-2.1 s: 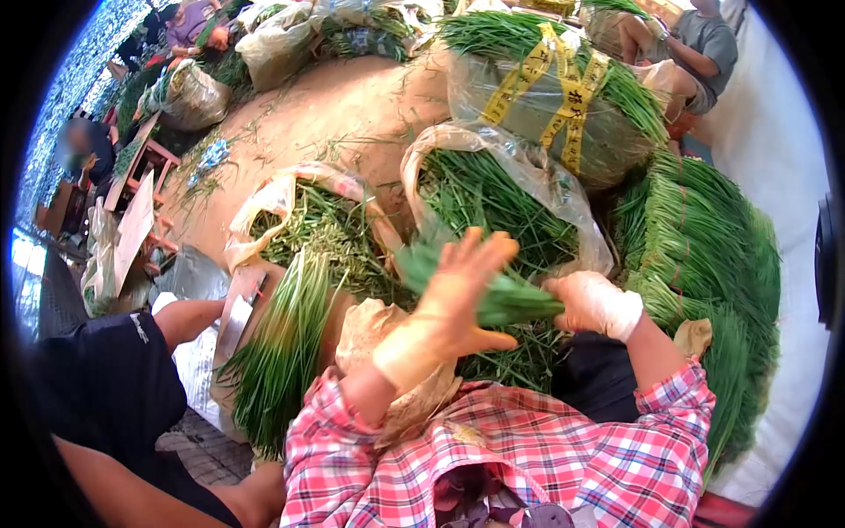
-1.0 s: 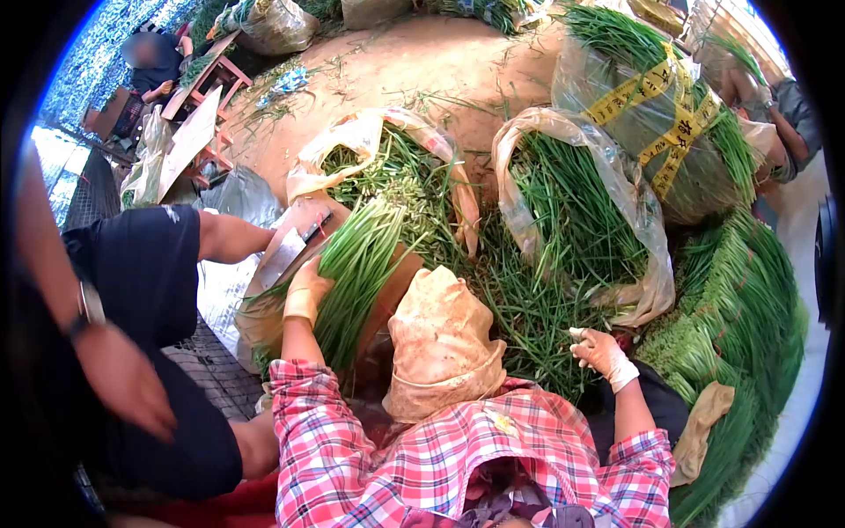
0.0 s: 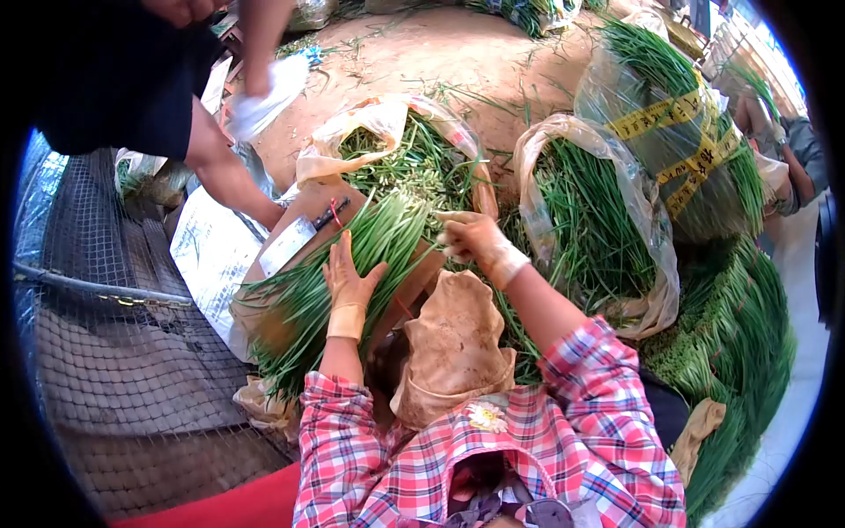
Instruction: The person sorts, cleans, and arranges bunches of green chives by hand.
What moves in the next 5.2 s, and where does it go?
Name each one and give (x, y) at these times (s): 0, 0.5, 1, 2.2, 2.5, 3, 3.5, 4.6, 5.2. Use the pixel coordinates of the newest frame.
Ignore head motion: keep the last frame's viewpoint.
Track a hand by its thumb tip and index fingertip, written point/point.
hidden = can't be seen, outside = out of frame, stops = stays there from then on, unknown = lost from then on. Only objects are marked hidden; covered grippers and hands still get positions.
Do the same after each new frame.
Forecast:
bunch of green chives: (359, 264) (354, 268) (359, 262) (339, 279) stops
bunch of green chives: (597, 222) (597, 222) (597, 222) (597, 222) (597, 222) (622, 237) (585, 226) (616, 253) (582, 280)
left hand: (385, 269)/(345, 233) (371, 261)/(348, 233) (379, 260)/(354, 230) (581, 319)/(578, 296) (585, 323)/(583, 300) (584, 327)/(582, 305) (588, 329)/(590, 305) (604, 303)/(612, 308) (583, 322)/(581, 309)
right hand: (448, 225)/(439, 219) (407, 232)/(412, 239) (592, 347)/(593, 344) (639, 268)/(647, 266) (632, 272)/(644, 258) (661, 260)/(653, 254) (598, 293)/(633, 274) (622, 351)/(602, 343) (566, 399)/(571, 370)

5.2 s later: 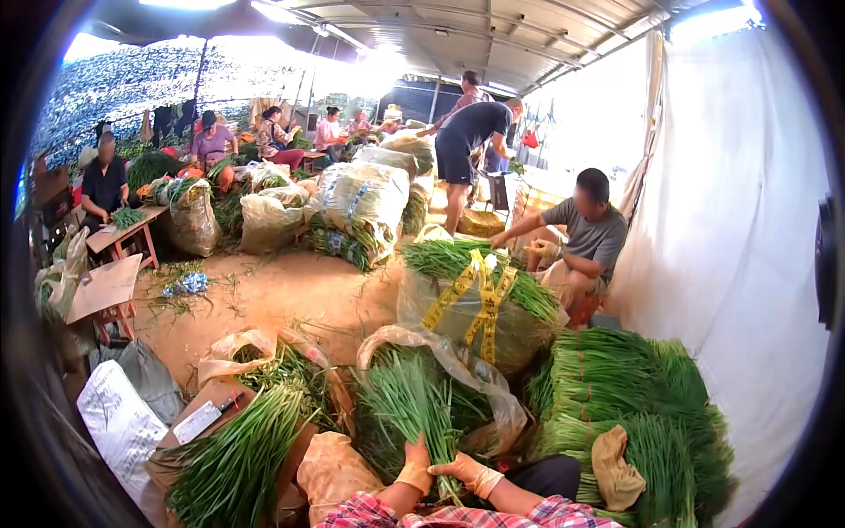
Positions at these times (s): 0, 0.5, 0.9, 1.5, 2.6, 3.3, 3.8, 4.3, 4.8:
bunch of green chives: (416, 412) (454, 415) (482, 408) (424, 402) (430, 419) (416, 459) (406, 410) (416, 406) (389, 378)
left hand: (423, 429)/(423, 428) (439, 422)/(431, 416) (450, 413)/(443, 417) (412, 391)/(429, 387) (441, 446)/(443, 430) (429, 446)/(451, 455) (420, 410)/(422, 400) (422, 410)/(435, 410) (401, 419)/(413, 417)
right hand: (430, 468)/(428, 455) (478, 460)/(456, 464) (503, 446)/(482, 444) (472, 476)/(466, 435) (423, 438)/(425, 420) (431, 466)/(416, 453) (463, 450)/(426, 435) (439, 384)/(390, 384) (406, 375)/(373, 391)

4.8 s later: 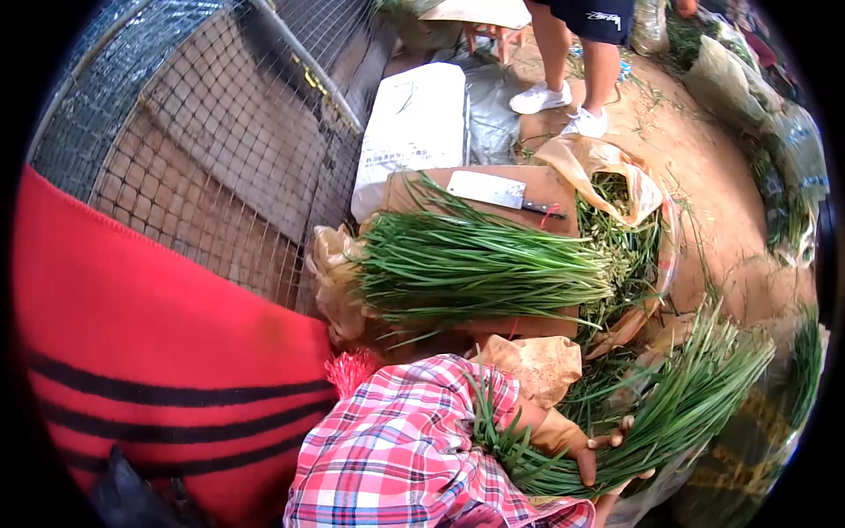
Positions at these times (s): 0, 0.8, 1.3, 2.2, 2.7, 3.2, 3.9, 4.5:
bunch of green chives: (654, 429) (647, 500) (659, 481) (655, 481) (654, 409) (573, 413) (563, 397) (566, 393)
left hand: (587, 477)/(593, 485) (604, 491)/(611, 489) (588, 527)/(637, 456) (584, 509)/(603, 486) (572, 449)/(598, 419) (492, 440)/(520, 406) (472, 425)/(486, 418) (481, 431)/(489, 423)
right hand: (651, 469)/(631, 421) (654, 515)/(664, 476) (656, 498)/(657, 468) (655, 494)/(661, 479) outside/(705, 497) (662, 456)/(668, 447) outside (569, 429)/(577, 406)

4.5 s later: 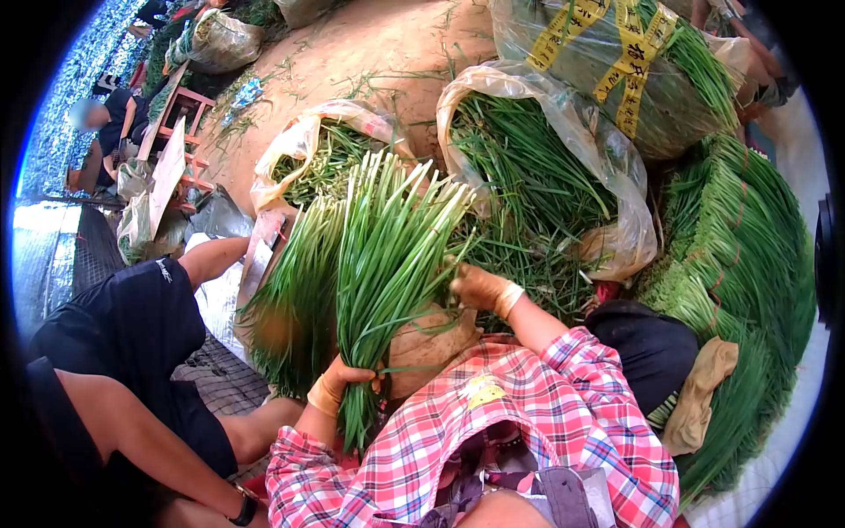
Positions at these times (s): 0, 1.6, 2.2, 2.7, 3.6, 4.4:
bunch of green chives: (383, 284) (414, 285) (419, 296) (425, 300) (437, 314) (434, 328)
left hand: (372, 376)/(380, 364) (394, 372)/(386, 337) (390, 358)/(371, 325) (379, 358)/(370, 317) (369, 357)/(377, 323) (370, 348)/(388, 317)
right hand: (448, 284)/(437, 266) (581, 228)/(584, 226) (532, 279)/(537, 274) (505, 210)/(510, 190) (573, 163)/(561, 138) (494, 253)/(489, 249)

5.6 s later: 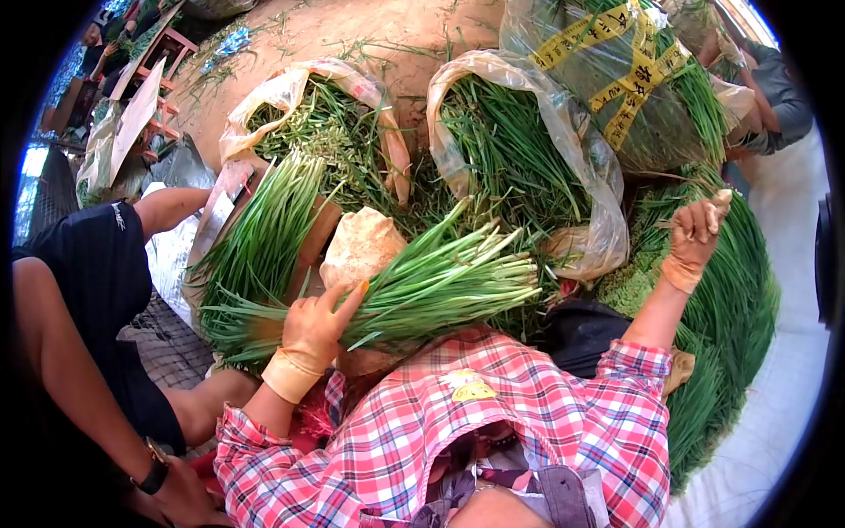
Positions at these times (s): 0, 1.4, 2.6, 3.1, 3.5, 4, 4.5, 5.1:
bunch of green chives: (403, 297) (399, 260) (393, 243) (398, 243) (386, 236) (383, 234) (389, 235) (390, 234)
left hand: (334, 324)/(366, 285) (341, 323)/(339, 277) (360, 327)/(349, 280) (365, 333)/(350, 279) (355, 331)/(347, 271) (352, 331)/(342, 275) (359, 331)/(348, 275) (364, 321)/(342, 279)
right hand: (717, 198)/(710, 209) (717, 196)/(713, 201) (477, 196)/(462, 204) (519, 182)/(504, 187) (601, 203)/(592, 200) (503, 286)/(500, 277) (514, 289)/(520, 285) (376, 332)/(370, 324)

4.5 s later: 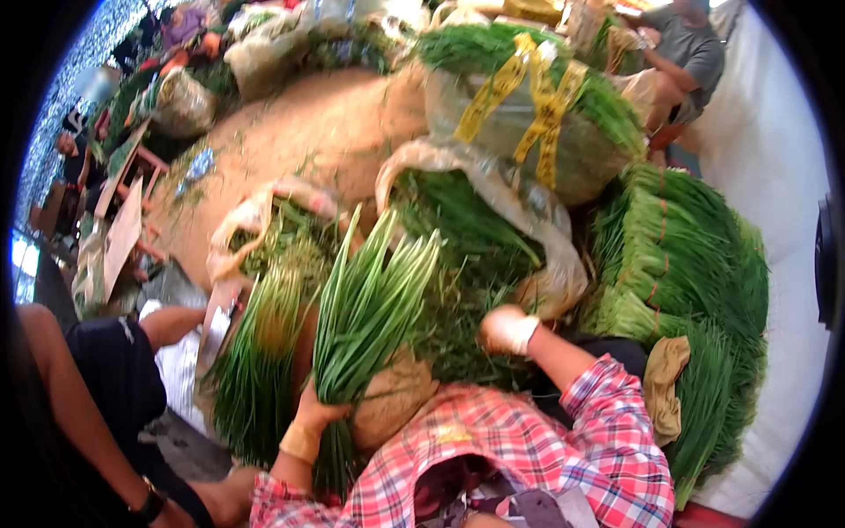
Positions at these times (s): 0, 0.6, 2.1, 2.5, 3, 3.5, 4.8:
bunch of green chives: (363, 323) (364, 323) (382, 340) (387, 342) (377, 345) (355, 334) (380, 338)
left hand: (355, 407)/(337, 363) (358, 398)/(333, 367) (347, 400)/(324, 364) (345, 405)/(329, 364) (345, 400)/(321, 365) (340, 423)/(349, 394) (358, 422)/(361, 398)
right hand: (485, 343)/(490, 339) (360, 396)/(357, 393) (542, 300)/(535, 293) (441, 279)/(434, 262) (523, 248)/(523, 250) (468, 252)/(468, 230) (429, 267)/(428, 261)

